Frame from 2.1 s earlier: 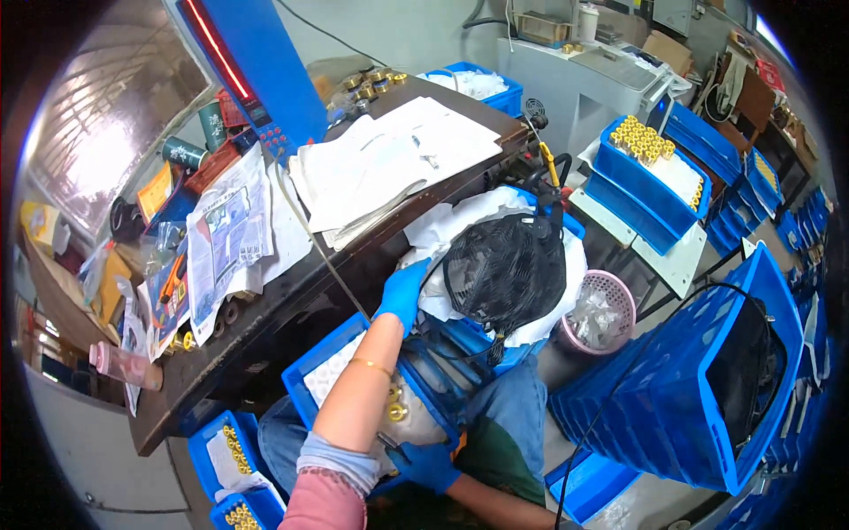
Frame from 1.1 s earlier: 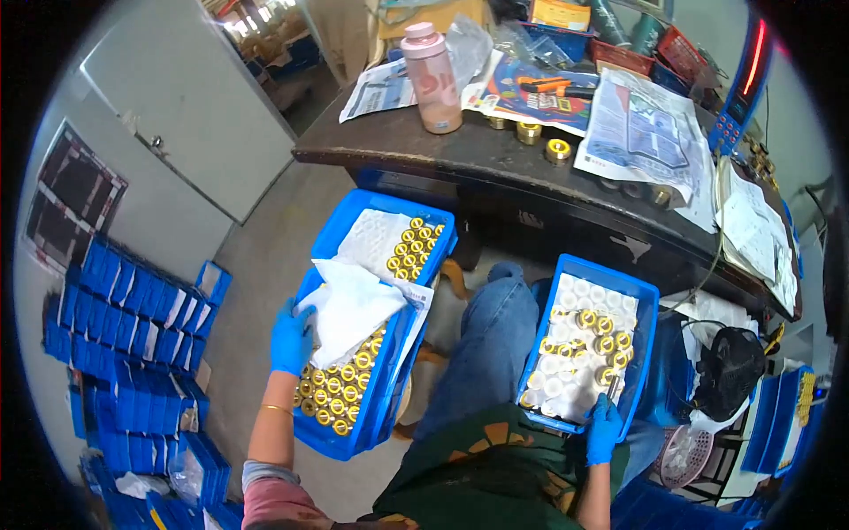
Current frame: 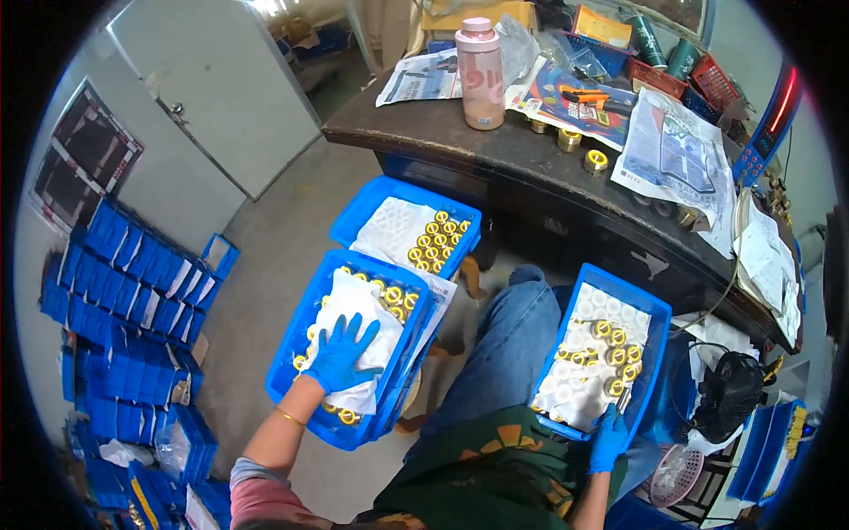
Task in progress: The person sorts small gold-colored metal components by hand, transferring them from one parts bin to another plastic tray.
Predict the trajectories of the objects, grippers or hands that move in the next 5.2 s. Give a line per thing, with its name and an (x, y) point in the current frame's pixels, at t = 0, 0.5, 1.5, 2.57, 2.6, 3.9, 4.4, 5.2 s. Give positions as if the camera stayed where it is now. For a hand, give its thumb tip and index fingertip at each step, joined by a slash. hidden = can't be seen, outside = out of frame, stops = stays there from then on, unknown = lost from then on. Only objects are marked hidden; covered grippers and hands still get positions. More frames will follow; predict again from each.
metal plug gauge probe: (622, 400) (624, 401) (623, 407) (586, 395) (587, 395) (545, 406) (560, 411) (553, 407)
brass ring: (601, 329) (601, 329) (601, 329) (592, 373) (593, 375) (552, 362) (391, 295) (411, 296)
left hand: (380, 368)/(373, 323) (383, 341)/(378, 300) (393, 337)/(364, 291) (596, 377)/(608, 364) (595, 381)/(608, 368) (555, 385)/(554, 348) (399, 299)/(387, 262) (529, 314)/(549, 282)
right hand: (612, 408)/(601, 418) (612, 407)/(602, 419) (610, 411)/(601, 419) (582, 406)/(560, 414) (581, 407)/(558, 414) (534, 421)/(534, 421) (547, 426)/(540, 429) (545, 420)/(533, 429)

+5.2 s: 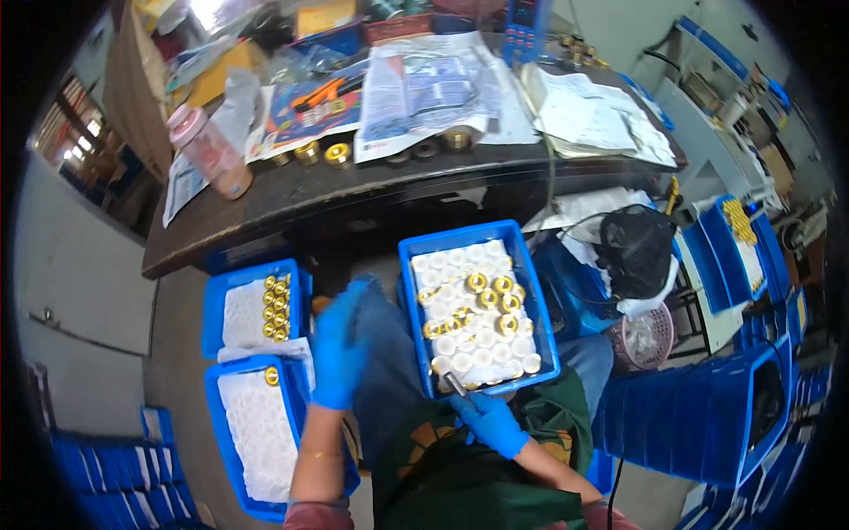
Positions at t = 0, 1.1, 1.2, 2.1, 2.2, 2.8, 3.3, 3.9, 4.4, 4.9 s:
metal plug gauge probe: (455, 384) (467, 374) (472, 372) (438, 392) (444, 396) (459, 382) (452, 385) (476, 368) (466, 383) (478, 383)
brass ring: (476, 282) (460, 357) (466, 356) (408, 352) (352, 347) (260, 378) stops
brass ring: (487, 298) (487, 298) (487, 298) (487, 298) (487, 298) (487, 298) (487, 298) (476, 344) (461, 370) (478, 372)
left hand: (365, 329)/(359, 292) (477, 362)/(478, 340) (479, 362)/(479, 342) (417, 369)/(398, 340) (367, 357)/(345, 330) (257, 377)/(244, 372) (473, 334)/(479, 310) (478, 348)/(480, 331) (476, 376)/(476, 355) (484, 389)/(467, 341)
right hand: (455, 401)/(454, 412) (463, 387)/(474, 389) (467, 387)/(477, 388) (440, 407)/(454, 409) (444, 411)/(452, 411) (456, 402)/(461, 410) (453, 403)/(456, 401) (470, 384)/(466, 399) (461, 399)/(474, 402) (468, 395)/(470, 398)

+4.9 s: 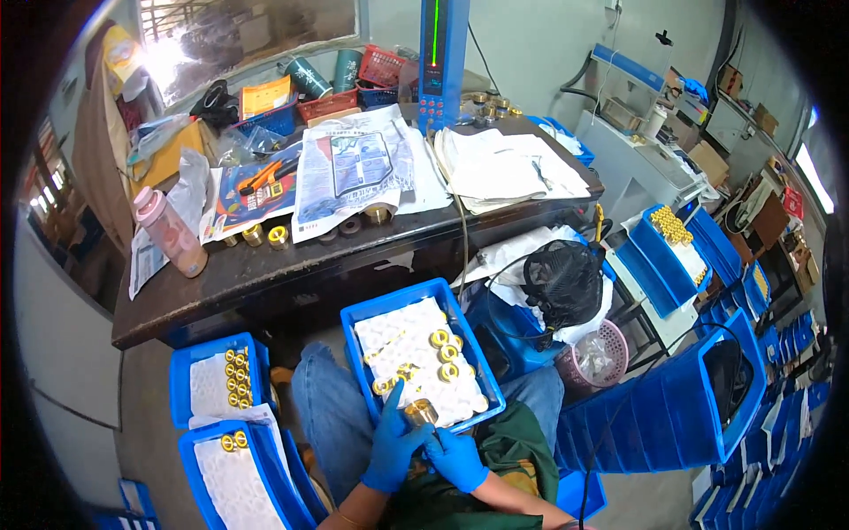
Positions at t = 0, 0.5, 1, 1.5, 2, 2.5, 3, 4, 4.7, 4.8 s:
metal plug gauge probe: (430, 427) (400, 448) (409, 436) (405, 435) (432, 429) (421, 416) (422, 423) (417, 428) (409, 432) (409, 433)
brass ring: (421, 413) (348, 414) (210, 451) (213, 448) stops
brass ring: (448, 372) (448, 372) (448, 372) (448, 372) (448, 378) (413, 403) (410, 411) (254, 415) (204, 450) (204, 446)
left hand: (431, 428)/(410, 389) (360, 426)/(346, 411) (215, 444)/(198, 438) (257, 405)/(242, 389) (454, 386)/(452, 366) (418, 407)/(423, 388) (419, 412)/(419, 398) (268, 417)/(247, 405) (197, 448)/(193, 446) (196, 446)/(194, 444)
right hand: (422, 438)/(425, 442) (402, 463)/(408, 458) (410, 451)/(414, 460) (404, 450)/(411, 460) (430, 443)/(430, 455) (421, 428)/(421, 451) (417, 438)/(425, 439) (417, 444)/(421, 453) (412, 449)/(417, 459) (412, 447)/(416, 459)

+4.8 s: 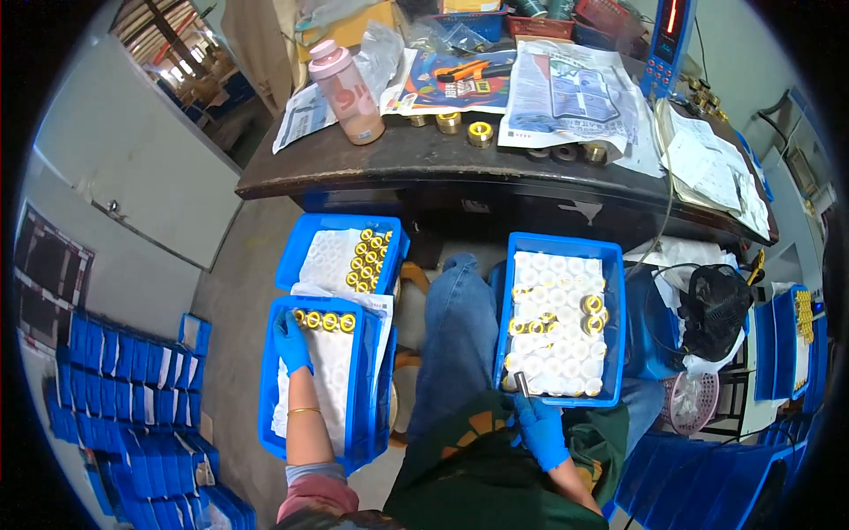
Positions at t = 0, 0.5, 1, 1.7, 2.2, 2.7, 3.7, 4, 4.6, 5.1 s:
metal plug gauge probe: (521, 386) (525, 382) (546, 381) (536, 392) (543, 391) (514, 393) (519, 389) (516, 383) (548, 371) (534, 384)
brass ring: (594, 323) (594, 323) (575, 329) (542, 374) (555, 376) (443, 318) (314, 318) (286, 317) stops
brass ring: (593, 303) (593, 303) (593, 303) (593, 303) (593, 303) (593, 303) (593, 303) (593, 303) (564, 331) (539, 368)
left hand: (289, 313)/(287, 310) (553, 335)/(563, 314) (577, 331)/(571, 317) (553, 385)/(556, 366) (555, 392)/(558, 355) (451, 334)/(441, 314) (312, 299)/(295, 285) (550, 327)/(563, 296) (555, 343)/(562, 327) (553, 383)/(554, 362)
right hand: (517, 401)/(511, 414) (521, 397)/(512, 409) (541, 396)/(529, 408) (525, 401)/(533, 402) (528, 399)/(530, 399) (508, 409)/(510, 417) (513, 405)/(511, 414) (511, 401)/(509, 406) (541, 385)/(532, 396) (525, 395)/(532, 404)

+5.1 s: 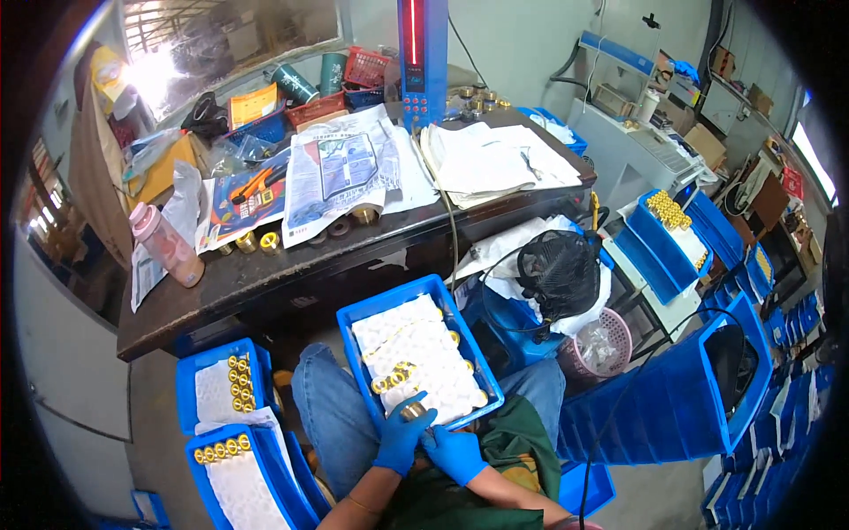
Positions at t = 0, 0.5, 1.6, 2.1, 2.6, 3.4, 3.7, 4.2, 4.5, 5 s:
metal plug gauge probe: (423, 424) (428, 421) (407, 431) (404, 433) (441, 420) (443, 414) stops
dimpled white paper liner: (417, 355) (417, 355) (417, 355) (417, 355) (414, 355) (418, 342) (422, 368) (441, 379) (449, 383) (394, 339)
brass ring: (413, 411) (417, 409) (244, 461) stops
left hand: (433, 417)/(427, 399) (422, 417)/(419, 392) (255, 462)/(216, 449) (274, 433)/(257, 415) (427, 398)/(426, 393) (401, 351)/(386, 328) (393, 351)/(388, 349) (426, 403)/(438, 380) (426, 396)/(433, 385) (389, 346)/(396, 337)
right hand: (419, 437)/(434, 441) (421, 435)/(427, 436) (413, 446)/(417, 451) (409, 447)/(412, 452) (438, 434)/(437, 446) (437, 430)/(434, 440) stops

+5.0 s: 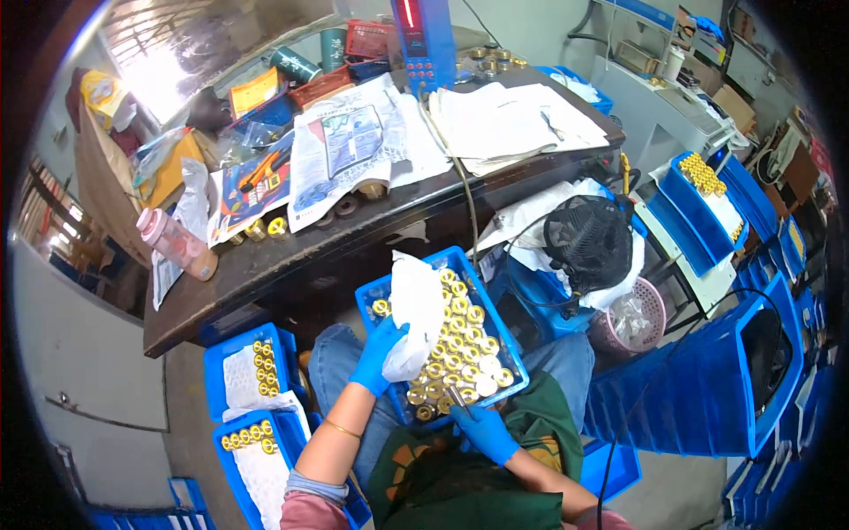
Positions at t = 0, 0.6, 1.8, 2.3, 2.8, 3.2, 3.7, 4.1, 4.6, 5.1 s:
metal plug gauge probe: (456, 396) hidden (457, 371) (457, 371) (450, 364) (466, 356) (430, 396) (424, 401) (423, 413) (426, 416)
dimpled white paper liner: (414, 315) (443, 388) (629, 316) stops
brass ring: hidden hidden hidden hidden hidden hidden (409, 358) (411, 385) (413, 399) (416, 403)
left hand: (406, 325)/(413, 314) (428, 375)/(447, 371) (496, 413)/(505, 383) (422, 391)/(428, 380) (389, 371)/(387, 357) (402, 351)/(397, 336) (413, 369)/(407, 333) (412, 395)/(414, 364) (425, 410)/(419, 385) (431, 422)/(408, 375)
right hand: (454, 410)/(453, 422) (467, 389)/(468, 380) (599, 344)/(594, 335) (490, 366)/(489, 356) (450, 375)/(451, 379) (465, 372)/(460, 368) (433, 408)/(430, 412) (420, 414)/(417, 423) (425, 422)/(429, 413) (428, 428)/(424, 427)

